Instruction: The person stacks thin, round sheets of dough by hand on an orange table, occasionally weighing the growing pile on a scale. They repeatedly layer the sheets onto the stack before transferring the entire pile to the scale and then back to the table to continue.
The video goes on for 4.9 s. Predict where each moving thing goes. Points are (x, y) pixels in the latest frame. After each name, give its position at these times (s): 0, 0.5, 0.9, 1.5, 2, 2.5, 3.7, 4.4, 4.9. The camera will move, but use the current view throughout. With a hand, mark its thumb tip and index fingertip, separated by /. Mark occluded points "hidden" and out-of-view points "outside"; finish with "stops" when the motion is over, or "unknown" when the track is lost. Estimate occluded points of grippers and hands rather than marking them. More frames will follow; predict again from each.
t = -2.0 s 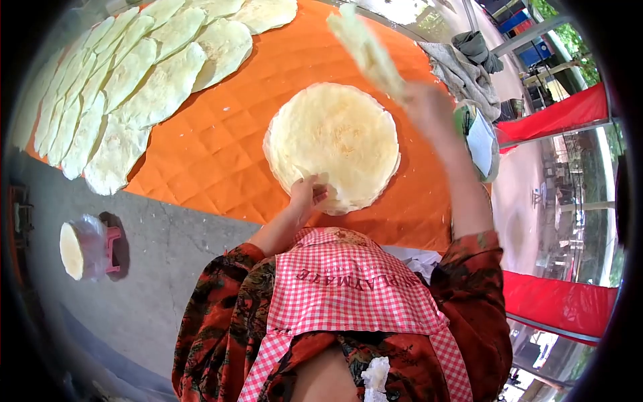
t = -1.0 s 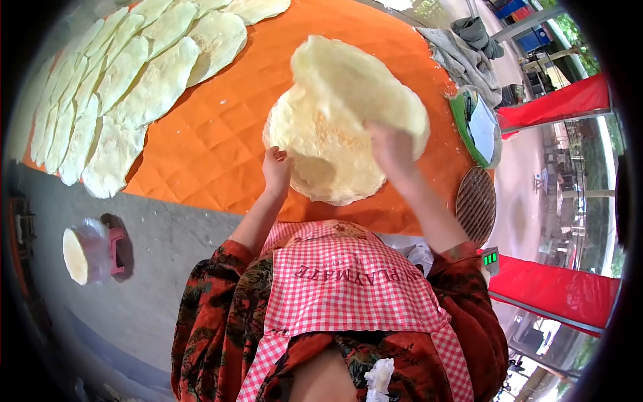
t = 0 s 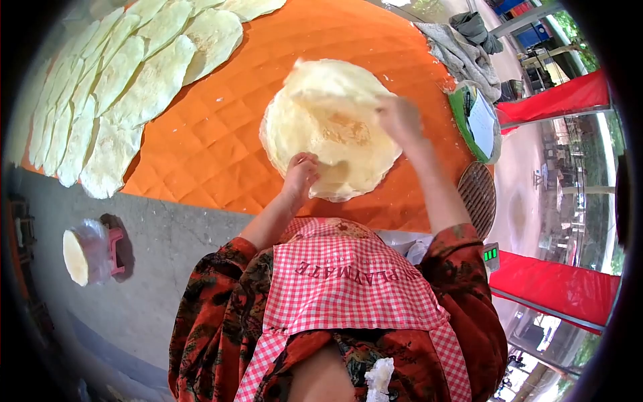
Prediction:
left hand: (312, 164)/(310, 154) (294, 158)/(282, 148) (301, 158)/(304, 158) (281, 153)/(278, 150) (289, 167)/(294, 160) (289, 168)/(295, 161) (303, 171)/(298, 160) (295, 180)/(295, 162) (295, 179)/(292, 161)
right hand: (376, 114)/(374, 111) (351, 157)/(342, 152) (351, 164)/(343, 158) (365, 141)/(361, 141) (345, 162)/(339, 160) (340, 166)/(334, 162) (398, 79)/(394, 74) (332, 159)/(327, 159) (331, 153)/(331, 155)

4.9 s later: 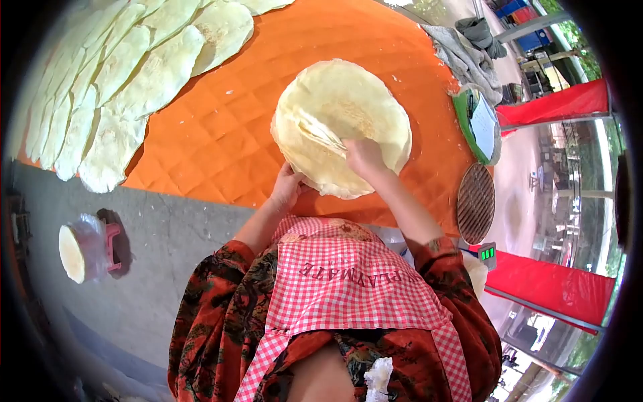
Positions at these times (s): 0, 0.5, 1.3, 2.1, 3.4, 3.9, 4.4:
left hand: (307, 175)/(304, 157) (312, 166)/(306, 156) (298, 162)/(309, 158) (309, 165)/(307, 156) (315, 170)/(307, 157) stops
right hand: (345, 150)/(344, 153) (327, 166)/(327, 153) (345, 166)/(341, 166) (359, 127)/(357, 129) (329, 181)/(329, 151) (353, 140)/(348, 129) (443, 58)/(434, 45)

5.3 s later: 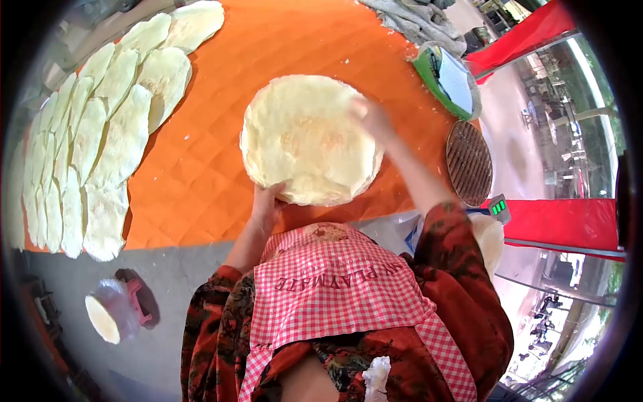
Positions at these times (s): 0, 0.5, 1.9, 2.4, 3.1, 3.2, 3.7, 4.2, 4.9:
stack of round dough sheets: (311, 140) (312, 144) (296, 147) (296, 147) (305, 149) (304, 149) (306, 149) (297, 145) (457, 206)
left hand: (283, 181)/(273, 170) (288, 187)/(275, 173) (252, 175)/(245, 166) (251, 173)/(247, 167) (270, 185)/(262, 176) (260, 178)/(258, 172) (258, 148)/(244, 144) (238, 142)/(241, 134) (446, 192)/(439, 177)
right hand: (342, 117)/(348, 111) (355, 114)/(364, 97) (361, 121)/(349, 126) (360, 148)/(355, 151) (363, 172)/(355, 162) (351, 177)/(354, 167) (357, 166)/(354, 164) (352, 171)/(357, 151) (470, 252)/(475, 244)

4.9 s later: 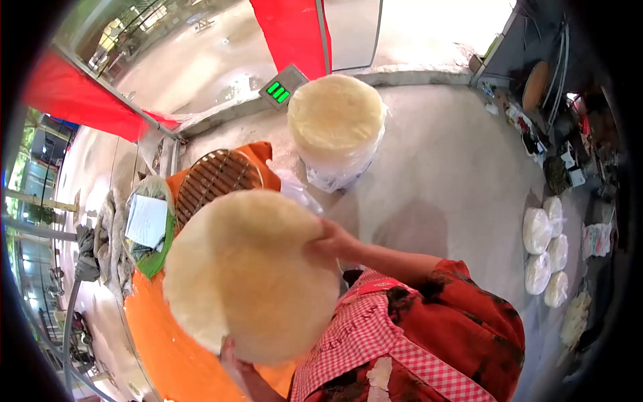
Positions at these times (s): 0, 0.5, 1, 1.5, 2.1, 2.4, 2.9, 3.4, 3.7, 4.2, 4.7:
stack of round dough sheets: (251, 276) (344, 138) (338, 111) (332, 99) (333, 111) (323, 113) stops
left hand: (232, 342)/(224, 328) (305, 158)/(297, 150) (314, 127)/(305, 128) (317, 104)/(300, 91) (313, 109)/(299, 102) (351, 116)/(334, 104) (365, 146)/(349, 142) (378, 302)/(376, 305) (351, 359)/(346, 363) outside outside
right hand: (306, 249)/(298, 227) (393, 131)/(392, 119) (374, 101)/(372, 96) (351, 84)/(344, 70) (340, 93)/(332, 81) (340, 88)/(331, 77) (332, 119)/(319, 115) (325, 238)/(317, 239) (287, 320)/(282, 323) outside outside

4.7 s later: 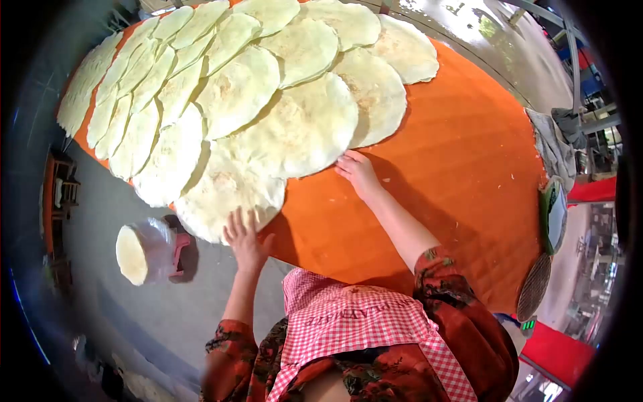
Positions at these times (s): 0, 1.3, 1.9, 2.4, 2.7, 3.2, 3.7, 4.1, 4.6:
thin round dough sheet: (229, 196) (328, 197) (273, 172) (273, 172) (273, 172) (273, 172) hidden hidden hidden
thin round dough sheet: (299, 126) (345, 185) (342, 185) (342, 185) (342, 185) (342, 185) hidden hidden hidden
thin round dough sheet: (171, 158) (171, 158) (168, 159) (173, 160) (182, 147) (347, 161) hidden hidden hidden
thin round dough sheet: (135, 141) (135, 141) (132, 140) (172, 161) (186, 147) (372, 169) (372, 169) (372, 169) hidden
thin round dough sheet: (238, 92) (238, 92) (238, 92) (238, 92) (238, 92) (238, 92) (236, 91) (240, 91) (349, 146)
thin round dough sheet: (231, 40) (231, 40) (231, 40) (231, 40) (231, 40) (231, 40) (234, 36) (247, 101) (388, 187)
left hand: (264, 233)/(247, 211) (370, 236)/(376, 219) (141, 163)/(134, 150) (177, 186)/(178, 176) (177, 186)/(174, 164) (202, 135)/(199, 115) (215, 62)/(218, 55) (241, 133)/(244, 122) (230, 66)/(231, 48)
right hand: (344, 157)/(345, 151) (391, 227)/(394, 217) (189, 168)/(193, 166) (186, 168)/(191, 166) (198, 153)/(206, 145) (370, 164)/(383, 151) (249, 99)/(252, 98) (247, 109)/(262, 101) (410, 139)/(421, 124)

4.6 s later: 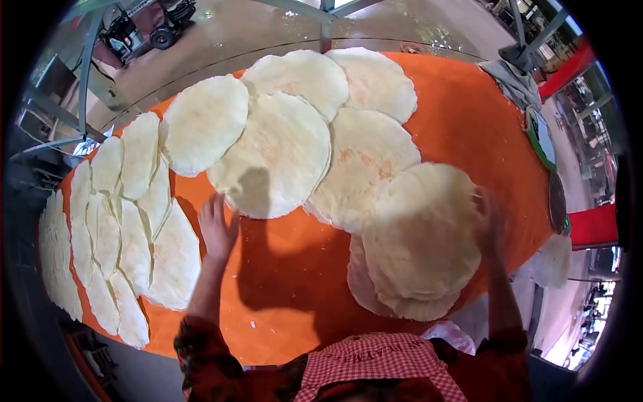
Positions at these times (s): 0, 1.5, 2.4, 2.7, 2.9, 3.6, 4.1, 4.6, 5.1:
thin round dough sheet: (362, 166) (362, 166) (362, 166) (362, 166) (362, 149) (360, 99) (359, 103) (416, 239) hidden
thin round dough sheet: (375, 83) (375, 83) (375, 83) (375, 83) (375, 83) (375, 83) (355, 104) (420, 243) hidden
thin round dough sheet: (273, 156) (288, 155) (288, 94) (332, 109) (346, 162) (356, 86) (358, 100) (415, 236) hidden
thin round dough sheet: (205, 124) (258, 146) (281, 94) (330, 109) (346, 160) (355, 83) (353, 97) (413, 234) (412, 238)
thin round dough sheet: (298, 80) (298, 80) (289, 92) (333, 108) (348, 161) (357, 88) (356, 101) (417, 238) hidden
left hand: (234, 213)/(222, 192) (288, 199)/(285, 184) (276, 210)/(266, 203) (276, 210)/(266, 202) (276, 210)/(266, 203) (277, 209)/(266, 203) (277, 208)/(267, 202) (307, 262)/(300, 262) (389, 318)/(389, 312)
right hand: (468, 207)/(472, 190) (310, 141)/(312, 138) (323, 86)/(328, 89) (382, 108)/(379, 109) (401, 146)/(405, 140) (406, 88)/(406, 87) (418, 74)/(410, 66) (462, 246)/(464, 235) (489, 204)/(475, 205)

